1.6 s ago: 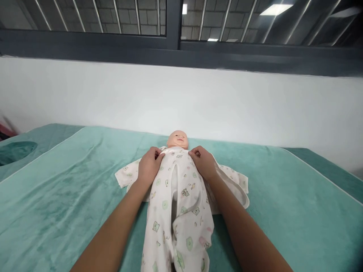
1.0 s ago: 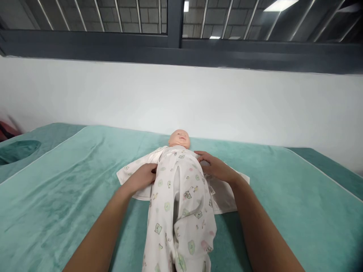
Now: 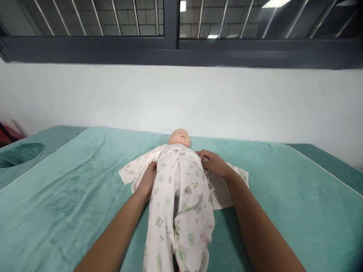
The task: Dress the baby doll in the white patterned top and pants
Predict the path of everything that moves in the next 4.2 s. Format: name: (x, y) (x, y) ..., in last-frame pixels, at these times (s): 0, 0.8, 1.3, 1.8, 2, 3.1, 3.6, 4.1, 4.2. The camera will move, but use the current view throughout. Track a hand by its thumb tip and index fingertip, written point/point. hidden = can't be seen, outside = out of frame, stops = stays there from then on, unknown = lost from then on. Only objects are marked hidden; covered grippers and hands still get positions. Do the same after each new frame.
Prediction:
white patterned top: (214, 183) (204, 162) (210, 174) stops
white patterned pants: (179, 201) (178, 204) (177, 214) (174, 214) (175, 215) hidden hidden (177, 222) (177, 221)
left hand: (165, 168)/(166, 167) (157, 168)/(157, 167) (149, 197)/(152, 196) (148, 196)/(152, 198) stops
right hand: (200, 163)/(202, 162) (207, 177)/(205, 171) outside/(194, 270) outside outside unknown

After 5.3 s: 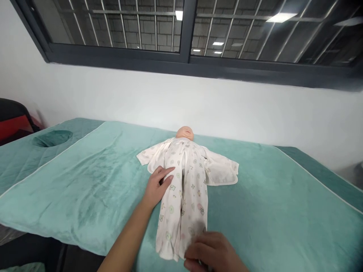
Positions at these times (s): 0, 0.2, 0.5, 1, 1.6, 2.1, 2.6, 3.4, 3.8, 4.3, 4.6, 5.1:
white patterned top: (209, 162) (209, 162) (209, 162) (209, 162) (214, 159) (215, 162) (215, 161) (215, 163) (214, 164) (212, 158) (192, 154) (195, 157)
left hand: (172, 175)/(175, 169) (167, 170)/(170, 166) (163, 167)/(165, 166) (163, 168)/(164, 164) (174, 178)/(181, 169) (176, 175)/(180, 168) (176, 179)/(180, 173) (167, 191)/(170, 196) (155, 166)/(152, 163) (157, 165)/(156, 168) (152, 163)/(150, 164) (160, 147)/(158, 147)
right hand: (189, 251)/(190, 260) (191, 192)/(187, 192) (179, 161)/(180, 148) (206, 176)/(200, 170) (195, 180)/(190, 173) (192, 195)/(187, 183) (193, 190)/(191, 179) (216, 199)/(202, 194) (226, 173)/(227, 171) (214, 150)/(212, 153) (196, 176)/(192, 171) (204, 187)/(197, 185)

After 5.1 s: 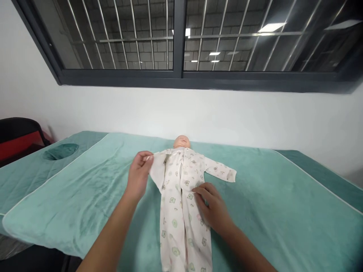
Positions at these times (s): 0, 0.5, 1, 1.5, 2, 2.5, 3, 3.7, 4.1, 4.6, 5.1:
white patterned top: (186, 165) (185, 166) (180, 170) (180, 169) (180, 170) stops
left hand: (154, 157)/(153, 157) (186, 176)/(187, 179) (176, 149)/(174, 146) (176, 145)/(175, 144) (180, 149)/(179, 150) (183, 145)/(183, 147) (183, 146)/(184, 148) (184, 145)/(184, 147) (184, 147)/(183, 146) (182, 149)/(182, 146) (184, 147)/(183, 149)
right hand: (197, 194)/(191, 193) (202, 186)/(200, 191) (183, 151)/(184, 154) (185, 146)/(185, 151) (187, 149)/(186, 151) (187, 148)/(185, 150) (187, 148)/(186, 148) (186, 150)/(182, 150) (185, 151)/(184, 150) stops

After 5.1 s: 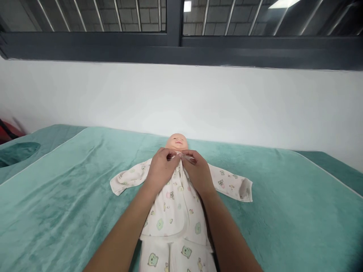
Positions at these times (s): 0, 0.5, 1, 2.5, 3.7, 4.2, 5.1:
left hand: (180, 154)/(178, 157) (176, 154)/(178, 153) (176, 164)/(175, 168) (181, 163)/(179, 164) (178, 170)/(184, 160) (178, 165)/(182, 160) (179, 190)/(174, 193)
right hand: (183, 159)/(182, 154) (178, 163)/(174, 150) (176, 177)/(187, 181) (184, 161)/(184, 168) (180, 171)/(183, 166) (182, 164)/(183, 166) (183, 183)/(190, 191)

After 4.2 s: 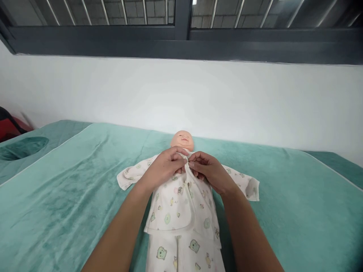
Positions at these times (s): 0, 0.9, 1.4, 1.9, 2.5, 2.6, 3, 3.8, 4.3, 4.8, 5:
left hand: (186, 162)/(190, 157) (188, 187)/(183, 189) (188, 185)/(184, 188) (190, 183)/(187, 187) (190, 185)/(185, 189) (189, 185)/(184, 190) (189, 186)/(184, 191) (194, 185)/(186, 193) (184, 188)/(182, 194) (177, 190)/(175, 192) (178, 189)/(179, 191)
right hand: (190, 161)/(190, 164) (191, 180)/(198, 188) (196, 178)/(195, 182) (196, 188)/(204, 194) (190, 182)/(192, 194) (190, 182)/(192, 194) (190, 182)/(194, 194) (184, 193)/(192, 184) (184, 195)/(191, 183) (187, 192)/(190, 184) (187, 191)/(190, 183)

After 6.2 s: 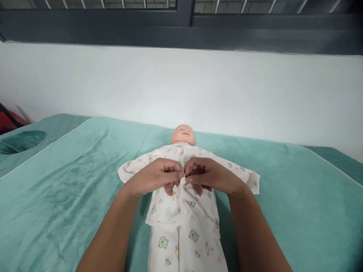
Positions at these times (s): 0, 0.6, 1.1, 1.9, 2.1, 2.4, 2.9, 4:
white patterned top: (183, 184) (183, 183) (188, 184) (190, 191) (191, 190) (189, 190) (187, 191) (183, 182)
left hand: (184, 176)/(181, 183) (182, 173)/(180, 177) (174, 217)/(171, 216) (166, 238)/(182, 230) (166, 240)/(183, 233) (151, 233)/(158, 217) (143, 236)/(147, 238) (110, 167)/(106, 159)
right hand: (186, 180)/(188, 178) (186, 170)/(189, 177) (185, 215)/(195, 224) (222, 232)/(217, 234) (204, 243)/(194, 244) (213, 234)/(215, 244) (222, 248)/(226, 254) (259, 166)/(257, 170)

